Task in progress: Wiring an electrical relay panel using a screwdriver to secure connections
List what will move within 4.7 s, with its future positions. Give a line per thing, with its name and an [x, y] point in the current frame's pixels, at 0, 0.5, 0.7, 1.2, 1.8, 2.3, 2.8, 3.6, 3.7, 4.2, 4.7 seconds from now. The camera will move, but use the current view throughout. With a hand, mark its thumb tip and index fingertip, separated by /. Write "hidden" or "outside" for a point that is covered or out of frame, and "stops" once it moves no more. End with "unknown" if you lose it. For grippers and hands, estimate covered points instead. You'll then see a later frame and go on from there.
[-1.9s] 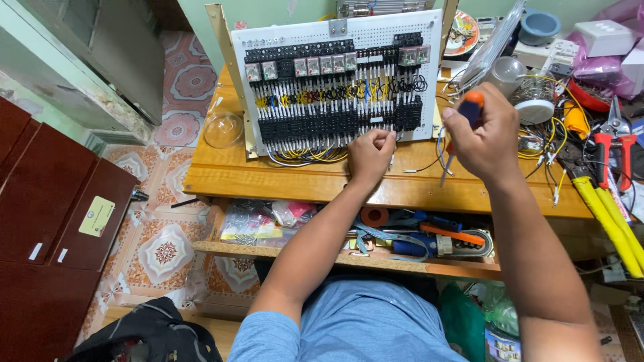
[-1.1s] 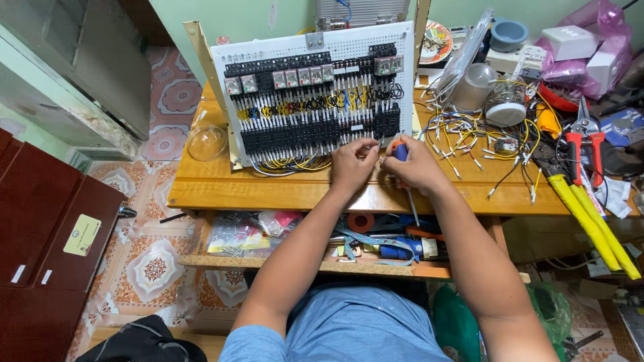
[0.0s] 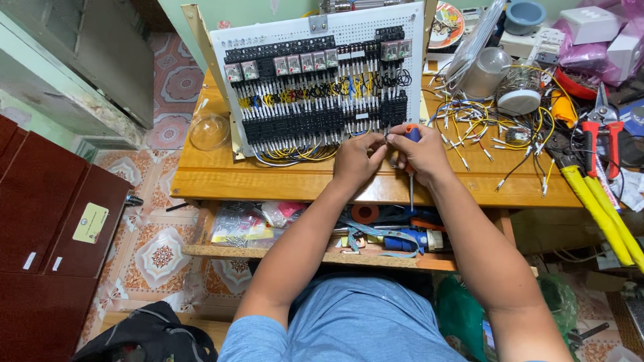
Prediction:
orange and blue screwdriver: [411, 161] [409, 162] [409, 161] [409, 161] [407, 162] [421, 151] [432, 146] stops
right hand: [388, 136]/[390, 130] [386, 135]/[388, 132] [389, 136]/[389, 134] [390, 136]/[390, 134] [386, 135]/[386, 133] [402, 128]/[399, 123] [415, 122]/[412, 117] [414, 123]/[412, 120] [414, 124]/[412, 121] [413, 125]/[411, 122] [419, 138]/[413, 126]

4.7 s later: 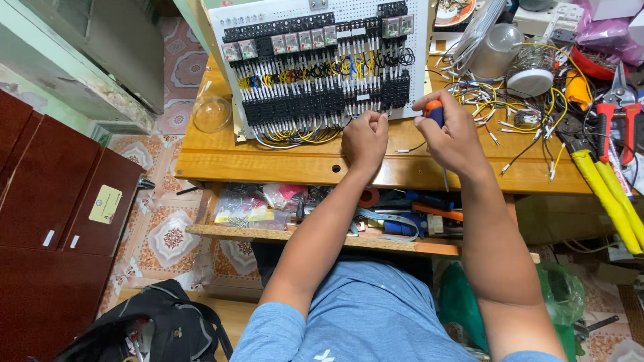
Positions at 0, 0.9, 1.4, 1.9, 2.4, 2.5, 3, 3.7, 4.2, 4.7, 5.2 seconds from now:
orange and blue screwdriver: [438, 128] [413, 115] [401, 120] [404, 122] [402, 121] stops
right hand: [422, 118]/[417, 107] [402, 120]/[413, 111] [396, 125]/[400, 125] [411, 134]/[407, 123] [401, 132]/[407, 113] [406, 132]/[404, 116] [403, 131]/[406, 128] stops

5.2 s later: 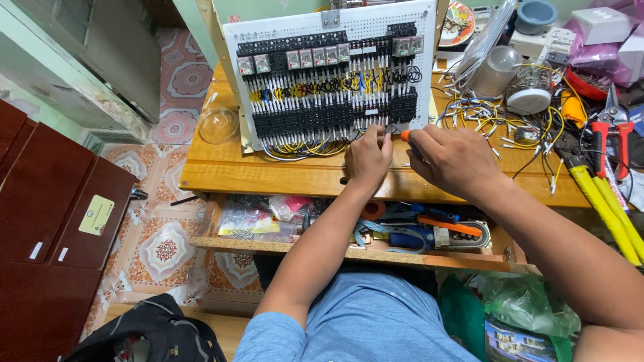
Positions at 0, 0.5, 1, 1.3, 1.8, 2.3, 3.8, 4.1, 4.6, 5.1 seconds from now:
orange and blue screwdriver: [408, 137] [407, 136] [406, 136] [406, 136] [406, 136] [407, 137] [407, 137] [439, 132] [537, 142] [501, 153]
left hand: [386, 138]/[382, 135] [387, 138]/[386, 139] [394, 139]/[386, 143] [397, 136]/[384, 144] [392, 138]/[382, 145] [389, 140]/[383, 144] [388, 137]/[384, 144] [386, 137]/[382, 146] [388, 139]/[386, 148] [405, 140]/[401, 149]
right hand: [412, 148]/[418, 143] [412, 147]/[416, 143] [412, 149]/[415, 142] [411, 149]/[416, 142] [412, 149]/[416, 141] [412, 151]/[414, 142] [413, 150]/[415, 142] [435, 139]/[442, 129] [534, 137]/[532, 128] [492, 164]/[502, 155]

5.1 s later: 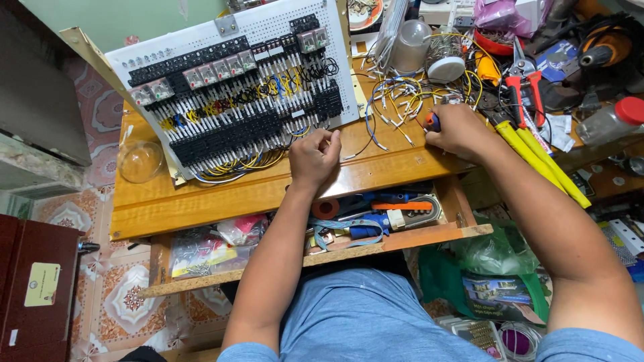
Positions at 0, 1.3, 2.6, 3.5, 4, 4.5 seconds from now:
orange and blue screwdriver: [432, 124] [381, 139] [375, 153] [376, 154] [380, 148] [394, 137]
short yellow jumper wire with white ferrules: hidden [345, 155] [343, 147] [343, 151] [339, 147] [329, 148]
left hand: [336, 134]/[335, 143] [348, 145]/[351, 133] [351, 143]/[351, 141] [350, 150]/[349, 142] [342, 140]/[342, 138] [322, 134]/[325, 135]
right hand: [426, 137]/[433, 126] [353, 136]/[351, 131] [352, 138]/[352, 137] [351, 135]/[353, 134] [353, 126]/[354, 124] [395, 98]/[383, 118]

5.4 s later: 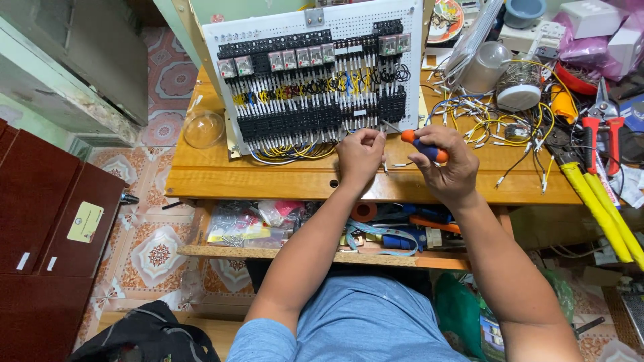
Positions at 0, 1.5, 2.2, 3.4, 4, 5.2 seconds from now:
orange and blue screwdriver: [419, 144] [402, 132] [401, 136] [401, 137] [397, 138] [408, 136]
right hand: [410, 155]/[422, 142] [409, 144]/[402, 142] [397, 144]/[406, 131] [399, 141]/[401, 120] [396, 149]/[398, 129] [401, 137]/[410, 128]

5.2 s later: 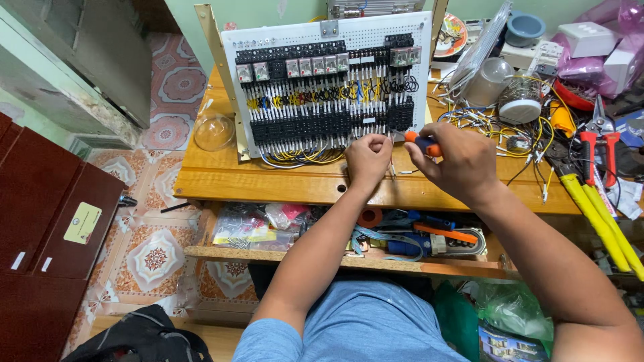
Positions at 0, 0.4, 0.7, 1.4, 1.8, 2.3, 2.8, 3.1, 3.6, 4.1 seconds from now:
orange and blue screwdriver: [420, 142] [446, 145] [431, 169] [438, 160] [431, 157] [424, 154] stops
short yellow jumper wire with white ferrules: [390, 155] [395, 152] [396, 157] [408, 147] [406, 148] [402, 144] stops
left hand: [385, 141]/[388, 141] [394, 143]/[388, 140] [393, 142]/[388, 139] [404, 153]/[404, 147] [404, 154]/[403, 151] [401, 151]/[400, 152] stops
right hand: [412, 143]/[422, 135] [426, 134]/[427, 137] [401, 175]/[408, 165] [419, 141]/[421, 135] [407, 143]/[411, 140] [403, 138]/[410, 134] stops

